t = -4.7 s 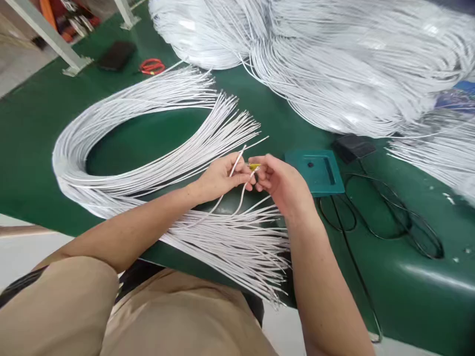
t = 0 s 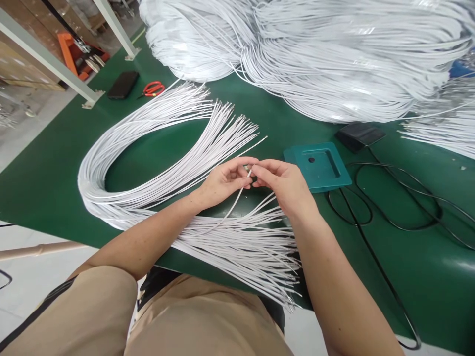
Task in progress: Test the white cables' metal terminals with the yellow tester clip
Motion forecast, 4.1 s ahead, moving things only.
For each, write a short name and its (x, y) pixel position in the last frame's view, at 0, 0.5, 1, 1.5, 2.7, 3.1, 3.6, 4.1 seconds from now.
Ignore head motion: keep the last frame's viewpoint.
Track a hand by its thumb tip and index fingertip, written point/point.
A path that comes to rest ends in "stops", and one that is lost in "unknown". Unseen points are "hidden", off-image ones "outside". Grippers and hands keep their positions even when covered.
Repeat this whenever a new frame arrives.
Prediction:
white cable with metal terminal: (240, 194) (237, 192) (235, 193) (235, 193) (249, 200) (245, 203) (266, 223) (295, 233)
left hand: (252, 181)/(257, 162) (247, 176)/(246, 160) (244, 180)/(244, 165) (245, 181)/(244, 167) (257, 197)/(258, 184) (260, 197)/(255, 185) (289, 206)/(274, 209) (294, 244)/(276, 244)
right hand: (252, 164)/(250, 170) (266, 165)/(260, 161) (272, 164)/(262, 168) (289, 154)/(301, 135) (342, 160)/(334, 164) stops

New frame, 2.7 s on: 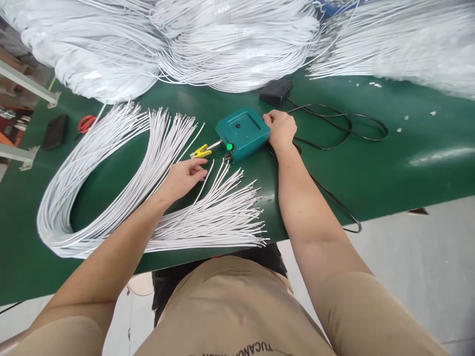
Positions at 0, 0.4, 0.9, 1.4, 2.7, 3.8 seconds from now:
white cable with metal terminal: (206, 179) (204, 183) (210, 186) (228, 181) (221, 177) (223, 178)
left hand: (208, 173)/(209, 164) (212, 172)/(208, 166) (218, 165)/(215, 174) (229, 190)/(219, 197) (227, 182)/(223, 175) (223, 178)/(222, 178)

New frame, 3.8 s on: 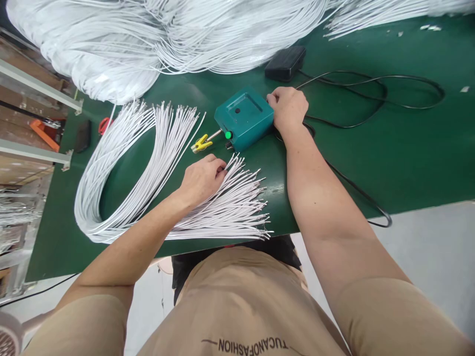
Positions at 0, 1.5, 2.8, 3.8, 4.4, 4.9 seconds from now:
white cable with metal terminal: (226, 168) (193, 169) (193, 166) (194, 167) (199, 167) (200, 169)
left hand: (225, 168)/(226, 169) (184, 154)/(176, 136) (190, 152)/(187, 139) (189, 152)/(187, 139) (193, 153)/(190, 142) (193, 156)/(191, 147)
right hand: (269, 87)/(270, 101) (201, 83)/(199, 95) (186, 142)/(190, 149) (188, 141)/(188, 141) (203, 135)/(206, 138) (206, 136)/(207, 139)

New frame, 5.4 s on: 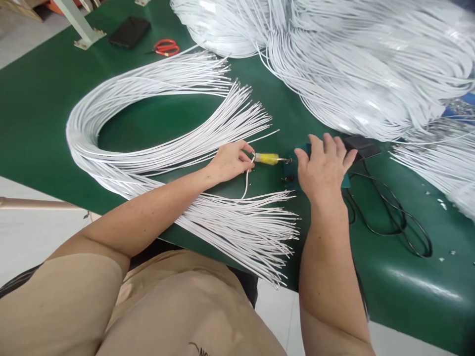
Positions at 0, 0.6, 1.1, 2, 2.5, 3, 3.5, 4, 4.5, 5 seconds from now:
white cable with metal terminal: (247, 180) (246, 180) (270, 196) (264, 183) (269, 186) (265, 209) (270, 198) stops
left hand: (253, 166)/(253, 156) (258, 167)/(258, 154) (262, 217)/(272, 190) (269, 194)/(263, 179) (289, 184)/(287, 179) (308, 212)/(289, 213) (218, 207)/(212, 191) (206, 216)/(203, 190) (179, 230)/(183, 196) (207, 157)/(200, 138)
right hand: (296, 150)/(302, 137) (357, 167)/(341, 167) (350, 173)/(334, 172) (344, 174)/(332, 172) (342, 173)/(330, 172) (342, 169)/(328, 172) (340, 171)/(330, 176) (340, 173)/(330, 178) (339, 173)/(331, 175) (340, 178)/(332, 173)

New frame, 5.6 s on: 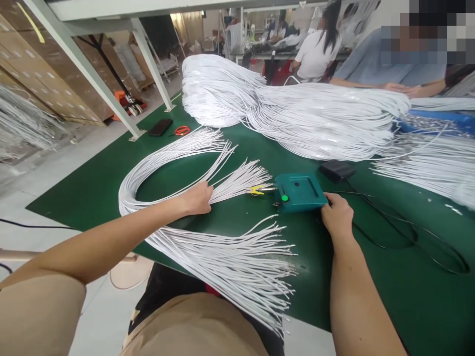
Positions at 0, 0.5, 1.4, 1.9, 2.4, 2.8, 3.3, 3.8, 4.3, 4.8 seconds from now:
bunch of white cables: (206, 199) (201, 184) (192, 148) (233, 207) (226, 199) stops
white cable with metal terminal: hidden hidden hidden hidden (237, 201) (236, 203) (236, 206) (236, 204) (237, 206) (240, 211)
left hand: (208, 205)/(210, 196) (209, 194)/(205, 171) (208, 133)/(217, 131) (256, 196)/(256, 194) (250, 185)/(246, 184) (247, 187)/(241, 183) (248, 190)/(244, 184) (247, 188)/(246, 173) (246, 187)/(249, 181) (246, 194)/(245, 183)
right hand: (322, 198)/(316, 194) (322, 198)/(316, 194) (323, 198)/(315, 196) (283, 181)/(277, 180) (246, 174)/(250, 178) (246, 175)/(249, 179) (247, 169)/(248, 181) (246, 174)/(247, 179) (249, 181)/(247, 188) (261, 191)/(259, 187)

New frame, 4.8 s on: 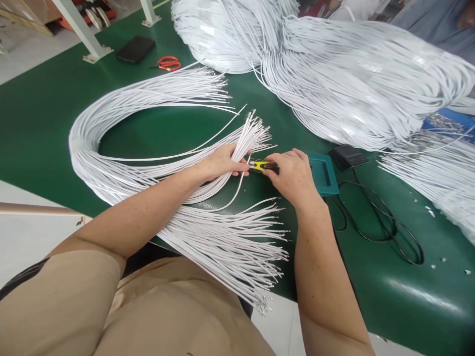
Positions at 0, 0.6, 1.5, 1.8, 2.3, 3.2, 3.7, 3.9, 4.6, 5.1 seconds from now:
white cable with metal terminal: hidden hidden hidden (256, 167) (240, 187) (243, 195) (241, 193) stops
left hand: (251, 170)/(251, 154) (247, 175)/(248, 162) (253, 160)/(251, 156) (256, 175)/(252, 167) (256, 168)/(246, 158) (255, 179)/(252, 170) (255, 174)/(253, 161) (255, 174)/(260, 157) (247, 174)/(250, 159) (247, 174)/(250, 161)
right hand: (268, 168)/(266, 163) (268, 164)/(264, 161) (228, 203)/(230, 212) (262, 158)/(262, 164) (254, 162)/(253, 166) (262, 155)/(260, 168) (262, 158)/(257, 161) (259, 162)/(256, 166) (268, 169)/(262, 162) (278, 161)/(278, 150)

